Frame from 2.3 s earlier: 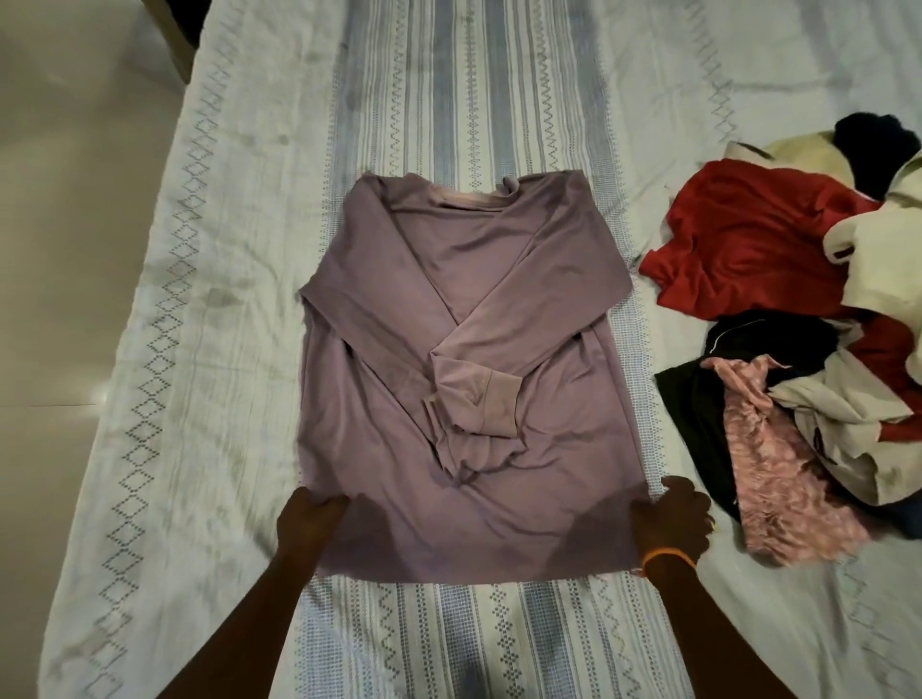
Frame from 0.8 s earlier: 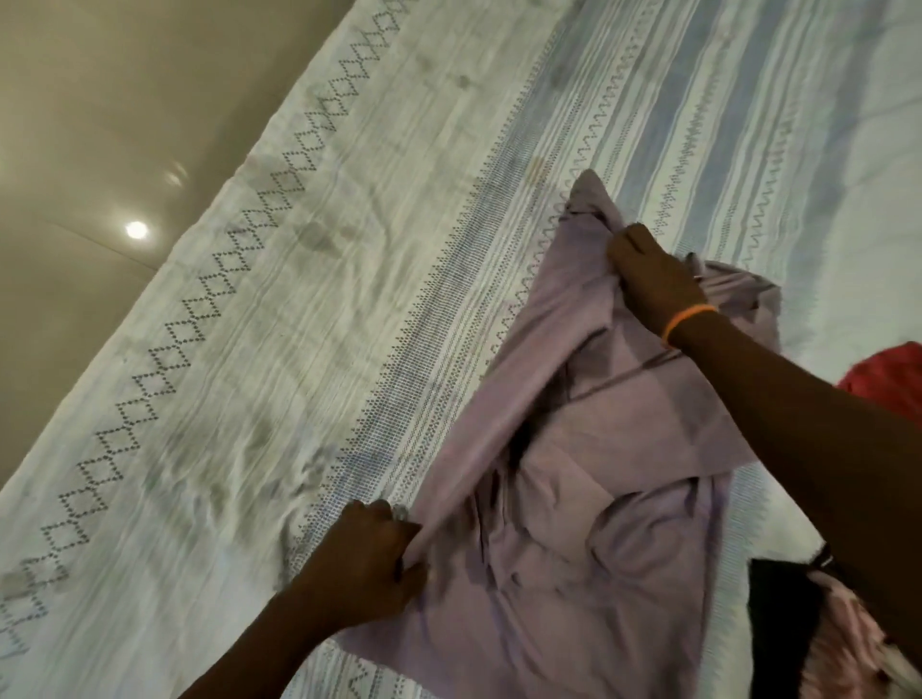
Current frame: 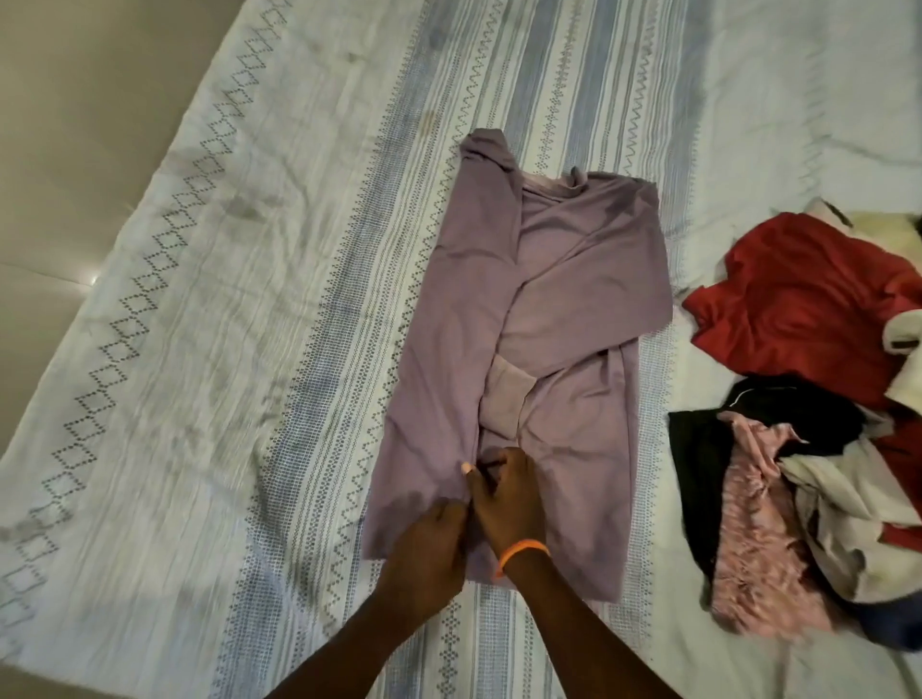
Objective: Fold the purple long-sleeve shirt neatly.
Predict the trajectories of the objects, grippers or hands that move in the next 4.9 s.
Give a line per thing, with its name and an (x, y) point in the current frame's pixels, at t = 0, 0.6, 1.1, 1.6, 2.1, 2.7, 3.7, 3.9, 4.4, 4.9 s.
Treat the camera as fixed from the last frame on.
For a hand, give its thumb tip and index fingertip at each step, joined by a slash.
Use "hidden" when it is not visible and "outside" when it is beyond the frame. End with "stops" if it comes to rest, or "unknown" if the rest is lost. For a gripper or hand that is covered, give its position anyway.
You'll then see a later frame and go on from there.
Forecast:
purple long-sleeve shirt: (519, 368) (525, 369) (537, 366) (527, 351) (483, 352) (484, 358) (503, 274) (497, 309) (465, 460) (480, 370)
left hand: (461, 538)/(462, 536) (498, 379)/(501, 367) (654, 295)/(668, 294) (594, 231)/(587, 231) (425, 400)/(410, 398) (402, 491)/(383, 492) (446, 341)/(428, 348) (436, 403)/(414, 401) (381, 531)/(372, 542) (423, 262)/(413, 295)
right hand: (466, 464)/(488, 467) (596, 453)/(619, 447) (621, 448)/(623, 453) (536, 442)/(540, 414) (509, 483)/(518, 483) (516, 533)/(545, 515) (528, 378)/(537, 382) (520, 441)/(534, 438) (543, 573)/(550, 563) (580, 307)/(574, 329)

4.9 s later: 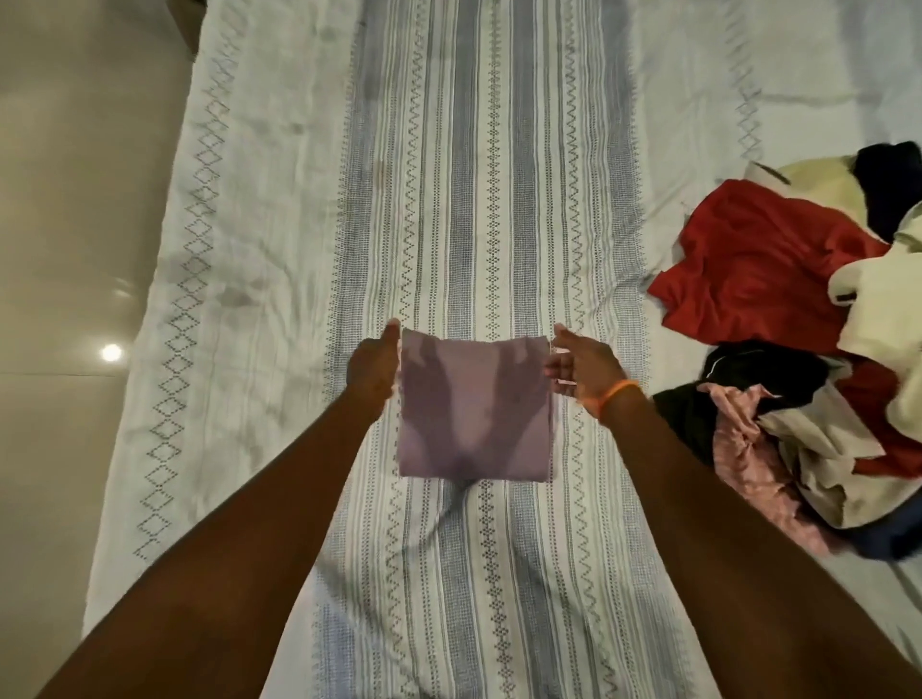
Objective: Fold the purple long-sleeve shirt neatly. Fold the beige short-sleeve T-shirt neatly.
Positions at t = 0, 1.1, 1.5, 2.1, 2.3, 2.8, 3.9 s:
purple long-sleeve shirt: (475, 408) (478, 347) (480, 367) (479, 387) (478, 392) (473, 384) (280, 508)
left hand: (405, 328)/(403, 354) (436, 333)/(431, 307) (403, 420)/(420, 412) (440, 438)/(453, 404) (444, 457)/(455, 436) (439, 390)/(428, 387) (286, 547)/(265, 530)
right hand: (551, 333)/(550, 351) (545, 333)/(547, 312) (567, 430)/(549, 422) (523, 442)/(511, 416) (532, 466)/(525, 444) (499, 390)/(512, 385) (468, 549)/(483, 545)

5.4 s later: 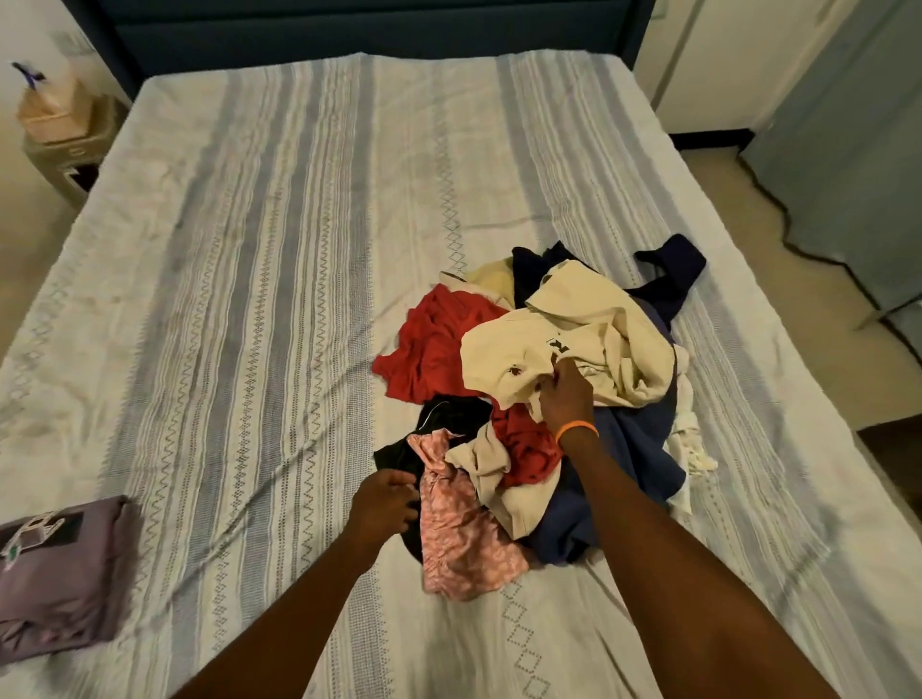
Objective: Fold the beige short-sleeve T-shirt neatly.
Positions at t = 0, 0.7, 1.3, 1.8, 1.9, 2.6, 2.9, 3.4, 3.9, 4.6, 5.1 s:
beige printed T-shirt: (573, 343) (463, 392) (280, 490) (257, 456) (257, 450) (246, 453) (255, 446) (141, 266) (195, 377) (272, 499) (289, 503)
left hand: (410, 491)/(415, 485) (362, 448)/(381, 424) (152, 558)/(101, 417) outside outside (36, 411)/outside (16, 347)/(27, 349) outside (87, 532)/(89, 531) (198, 627)/(200, 611) (203, 479)/(174, 454)
right hand: (546, 376)/(547, 372) (482, 323)/(442, 306) (405, 363)/(394, 389) (309, 329)/(323, 363) (311, 304)/(309, 341) (293, 355)/(294, 344) (311, 336)/(308, 342) (129, 38)/(115, 46) (197, 435)/(271, 459) (354, 535)/(366, 543) (346, 429)/(360, 441)

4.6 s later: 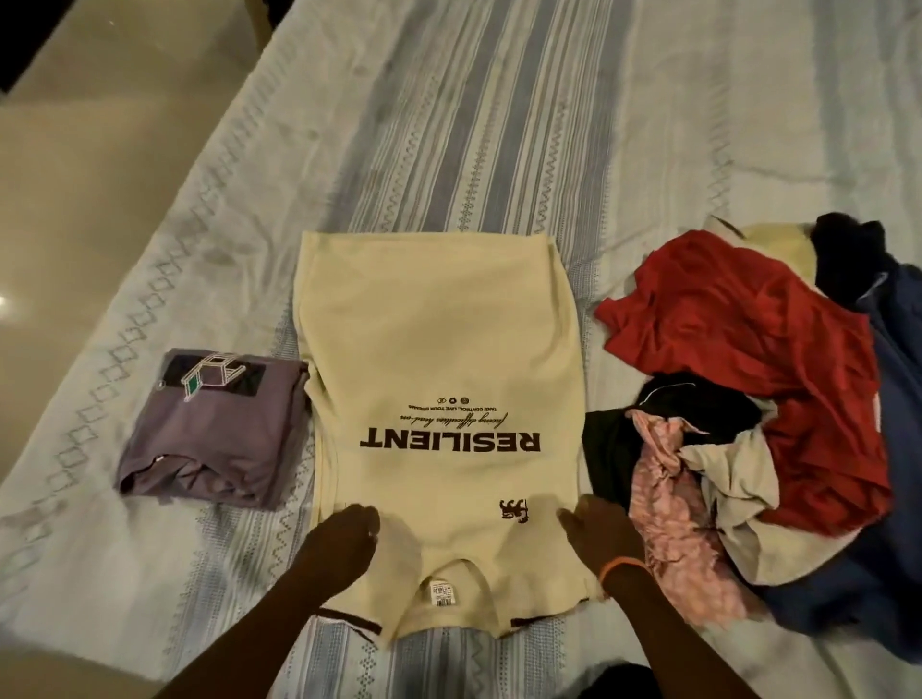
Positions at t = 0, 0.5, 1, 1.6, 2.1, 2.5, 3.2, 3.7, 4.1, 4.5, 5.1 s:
beige printed T-shirt: (444, 418) (443, 417) (446, 406) (460, 370) (458, 380) (455, 381) (448, 384) (448, 329) (444, 330) (460, 321) (448, 347)
left hand: (375, 540)/(383, 525) (390, 373)/(363, 334) (327, 287)/(297, 287) (352, 257)/(318, 241) (388, 382)/(396, 345) (360, 549)/(365, 499) (352, 506)/(341, 518) (333, 351)/(338, 363) (349, 359)/(320, 332) (349, 354)/(316, 343) (352, 341)/(334, 343)
right hand: (559, 504)/(576, 520) (557, 373)/(570, 392) (549, 257)/(557, 263) (579, 228)/(584, 235) (565, 323)/(601, 309) (560, 511)/(583, 466) (575, 511)/(578, 514) (587, 372)/(582, 388) (464, 354)/(461, 354) (359, 288)/(340, 272) (351, 220)/(342, 213)

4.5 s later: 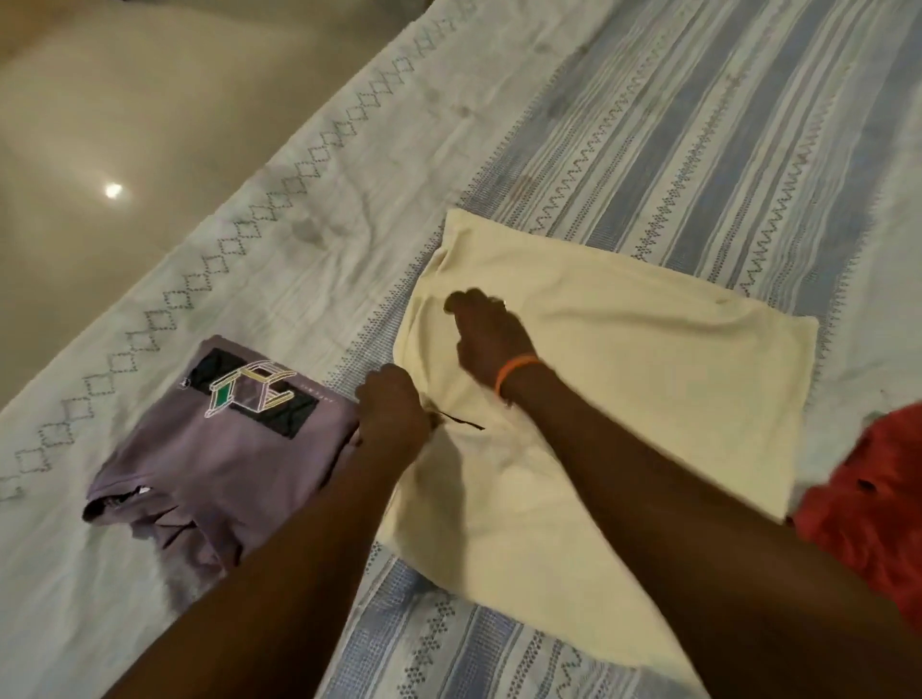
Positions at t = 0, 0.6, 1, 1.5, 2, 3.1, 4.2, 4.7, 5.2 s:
beige printed T-shirt: (591, 425) (565, 459) (626, 449) (642, 472) (640, 468) (606, 437) (583, 403) (585, 426) (583, 438)
left hand: (427, 413)/(391, 384) (439, 404)/(415, 396) (488, 523)/(474, 499) (591, 567)/(551, 538) (512, 496)/(497, 510) outside/(604, 634) (585, 585)/(526, 530) (566, 636)/(534, 659) (499, 572)/(482, 554)
right hand: (473, 336)/(455, 305) (493, 241)/(483, 228) (613, 262)/(607, 239) (671, 328)/(659, 292) (533, 299)/(568, 253) (775, 404)/(798, 426) (676, 402)/(693, 393) (604, 489)/(634, 509) (575, 541)/(573, 510)

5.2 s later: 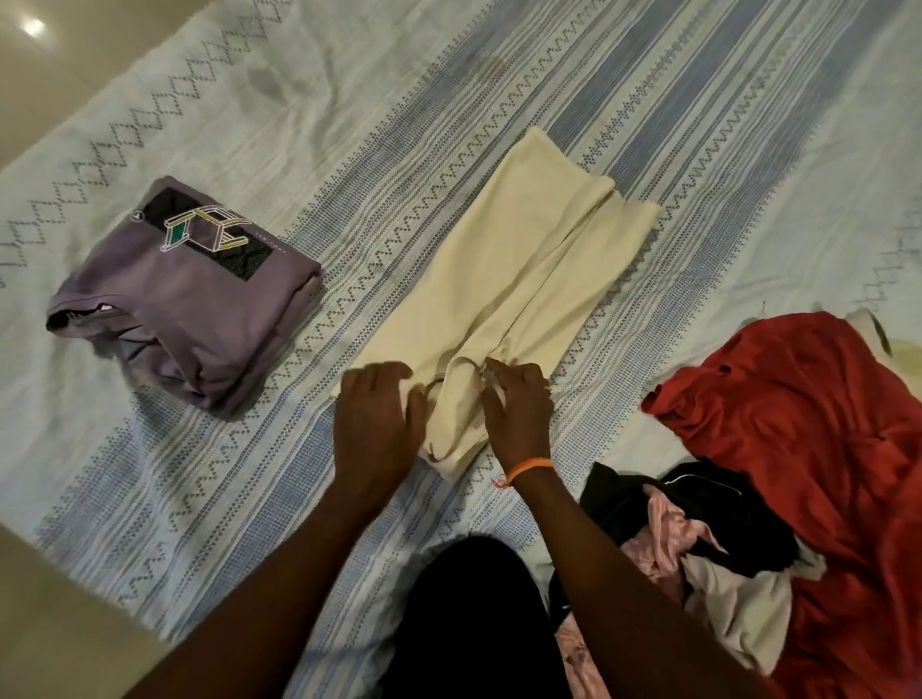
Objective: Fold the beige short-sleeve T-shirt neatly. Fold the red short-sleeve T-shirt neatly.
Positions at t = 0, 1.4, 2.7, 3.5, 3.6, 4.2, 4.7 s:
beige printed T-shirt: (501, 295) (543, 247) (559, 232) (508, 272) (467, 293) (162, 304) (142, 310)
left hand: (418, 388)/(406, 376) (494, 238)/(462, 247) (510, 202)/(484, 214) (452, 238)/(432, 253) (418, 245)/(399, 264) (67, 256)/(38, 246) (159, 370)/(141, 336)
right hand: (487, 383)/(489, 361) (578, 301)/(578, 342) (608, 252)/(633, 258) (545, 312)/(550, 297) (520, 324)/(524, 300) (231, 370)/(238, 354) (318, 426)/(313, 425)

